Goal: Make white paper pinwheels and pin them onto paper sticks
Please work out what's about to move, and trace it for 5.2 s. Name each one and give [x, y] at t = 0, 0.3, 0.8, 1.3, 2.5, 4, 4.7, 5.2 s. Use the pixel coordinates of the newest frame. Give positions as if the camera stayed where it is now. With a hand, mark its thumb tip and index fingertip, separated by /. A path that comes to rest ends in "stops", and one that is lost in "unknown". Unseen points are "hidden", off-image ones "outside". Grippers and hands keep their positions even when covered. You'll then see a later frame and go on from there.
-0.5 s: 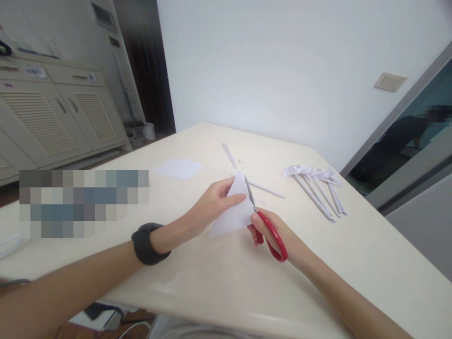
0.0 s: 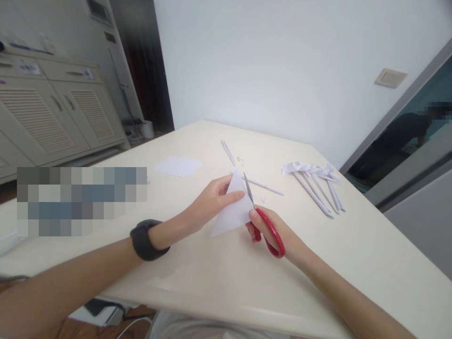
white paper square: [234, 208] [234, 209] [233, 210] [233, 212] [237, 217] [234, 222] [239, 230] [240, 232]
left hand: [248, 192]/[250, 188] [247, 192]/[250, 189] [249, 194]/[252, 190] [249, 196]/[252, 194] [245, 192]/[239, 199] [243, 189]/[237, 202] [245, 196]/[237, 210] [246, 197]/[238, 210]
right hand: [249, 212]/[253, 230] [249, 212]/[252, 232] [249, 213]/[256, 232] [250, 213]/[254, 235] [255, 211]/[254, 243] [251, 209]/[255, 242] [250, 211]/[255, 233] [249, 211]/[256, 233]

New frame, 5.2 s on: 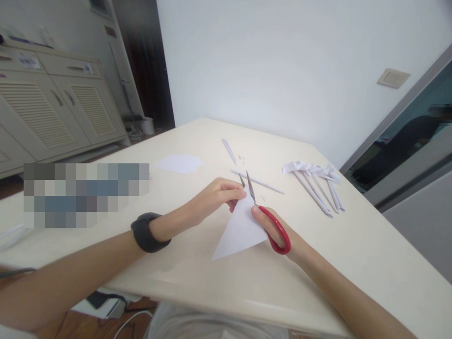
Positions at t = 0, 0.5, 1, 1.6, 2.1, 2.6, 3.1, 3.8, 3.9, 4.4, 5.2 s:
red-handled scissors: [262, 215] [261, 214] [267, 205] [265, 216] [261, 215] stops
white paper square: [242, 229] [241, 228] [242, 226] [244, 218] [244, 211] [256, 196] [257, 192] [262, 194] [264, 197] [263, 205] [251, 212]
left hand: [247, 194]/[240, 207] [247, 194]/[241, 208] [248, 193]/[236, 206] [247, 188]/[239, 200] [248, 189]/[246, 192] [252, 213]/[256, 182] [251, 205]/[258, 184] [256, 206]/[264, 187] [257, 207]/[265, 190] [250, 208]/[258, 204] [254, 207]/[255, 210]
right hand: [251, 208]/[257, 230] [251, 209]/[252, 237] [259, 204]/[260, 219] [260, 214]/[258, 210] [260, 205]/[264, 215] [270, 193]/[274, 204] [276, 186]/[275, 203] [271, 191]/[265, 193] [270, 192]/[265, 192] [266, 198]/[266, 197] [261, 205]/[258, 203]

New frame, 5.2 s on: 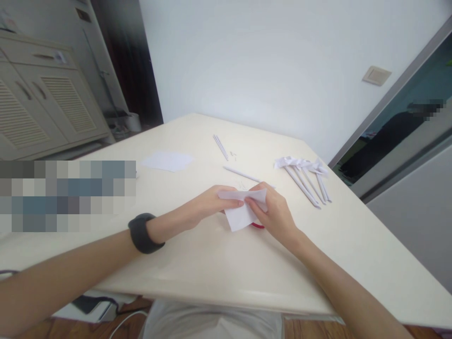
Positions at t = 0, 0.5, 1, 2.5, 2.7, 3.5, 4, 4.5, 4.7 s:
white paper square: [242, 207] [242, 205] [234, 200] [248, 192] [249, 176] [246, 191] [247, 195] [243, 192] [241, 191]
left hand: [244, 202]/[246, 205] [245, 203]/[252, 198] [241, 198]/[250, 194] [242, 196]/[246, 197] [240, 190]/[244, 191] [248, 204]/[254, 203] stops
right hand: [251, 199]/[249, 198] [260, 201]/[247, 197] [241, 211]/[237, 183] [263, 184]/[252, 188] [273, 176]/[254, 178] [264, 194]/[251, 185] [268, 196]/[248, 187] [262, 197]/[243, 182] [261, 197]/[242, 179]

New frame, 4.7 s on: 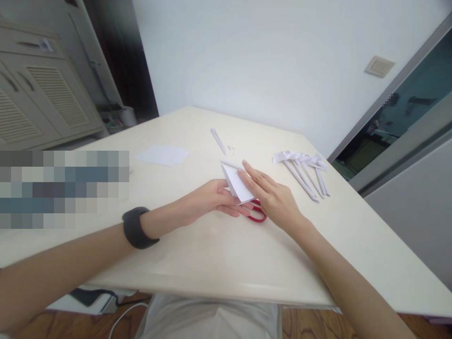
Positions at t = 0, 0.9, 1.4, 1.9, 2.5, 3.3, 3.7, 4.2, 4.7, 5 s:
white paper square: [238, 185] [237, 185] [237, 186] [236, 184] [245, 194] [252, 188] [252, 190] [251, 191] [251, 197] [250, 198]
left hand: [247, 200]/[253, 195] [241, 199]/[249, 200] [242, 200]/[252, 201] [242, 202]/[251, 199] [251, 210]/[254, 194] [245, 208]/[242, 207] [243, 204]/[238, 207] [237, 200]/[234, 202] [233, 204]/[232, 205] [234, 205]/[232, 206]
right hand: [258, 191]/[239, 173] [250, 197]/[234, 180] [248, 198]/[233, 181] [250, 202]/[235, 176] [246, 208]/[243, 187] [250, 201]/[250, 182] [249, 200]/[247, 186] [256, 192]/[259, 196] [254, 192]/[261, 202] [255, 194]/[262, 204]

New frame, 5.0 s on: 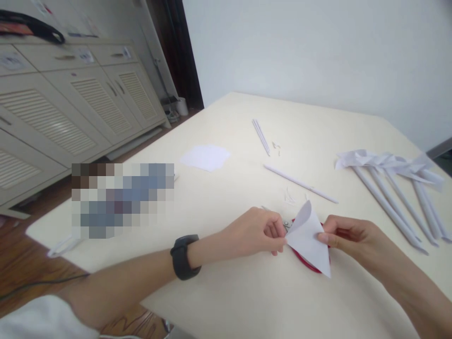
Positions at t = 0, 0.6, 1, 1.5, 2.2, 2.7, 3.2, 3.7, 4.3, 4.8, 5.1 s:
white paper square: [309, 238] [302, 230] [297, 238] [309, 214] [303, 201] [301, 210] [307, 207] [314, 202] [314, 204] [314, 215] [310, 212]
left hand: [286, 245]/[283, 245] [281, 237]/[277, 237] [276, 237]/[276, 235] [270, 225]/[270, 224] [299, 196]/[296, 191] [294, 208]/[290, 202] [286, 199]/[285, 197] [296, 194]/[293, 206] [302, 208]/[293, 210] [294, 209]/[287, 210] [292, 208]/[285, 209]
right hand: [318, 234]/[328, 248] [317, 229]/[325, 243] [315, 228]/[317, 235] [322, 218]/[323, 226] [323, 197]/[321, 204] [311, 202]/[311, 208] [322, 198]/[322, 205] [323, 197]/[319, 199] [328, 199]/[322, 202] [322, 202]/[329, 211] [327, 201]/[330, 209]

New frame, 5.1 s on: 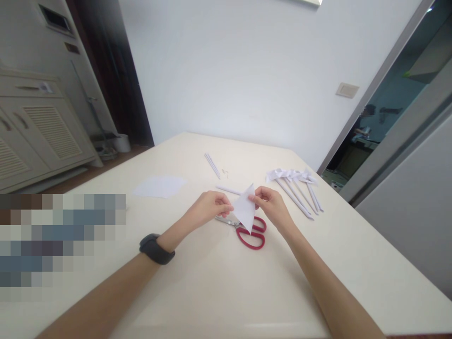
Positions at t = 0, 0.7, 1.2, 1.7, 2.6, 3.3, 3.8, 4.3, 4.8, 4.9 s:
white paper square: [244, 208] [245, 212] [247, 215] [242, 198] [241, 191] [235, 184] [234, 183] [236, 180] [236, 210] [239, 209]
left hand: [234, 209]/[230, 212] [235, 212]/[231, 214] [236, 215]/[231, 217] [233, 202]/[228, 205] [230, 196]/[228, 200] [226, 191]/[223, 195] [225, 189]/[223, 194] [225, 189]/[225, 187] [230, 200]/[234, 191] [229, 201]/[233, 190]
right hand: [250, 197]/[254, 202] [254, 193]/[255, 198] [257, 192]/[256, 196] [255, 192]/[251, 202] [249, 200]/[253, 204] [248, 199]/[249, 205] [250, 197]/[250, 203] [258, 193]/[255, 193] [263, 190]/[255, 189] [262, 189]/[256, 184]

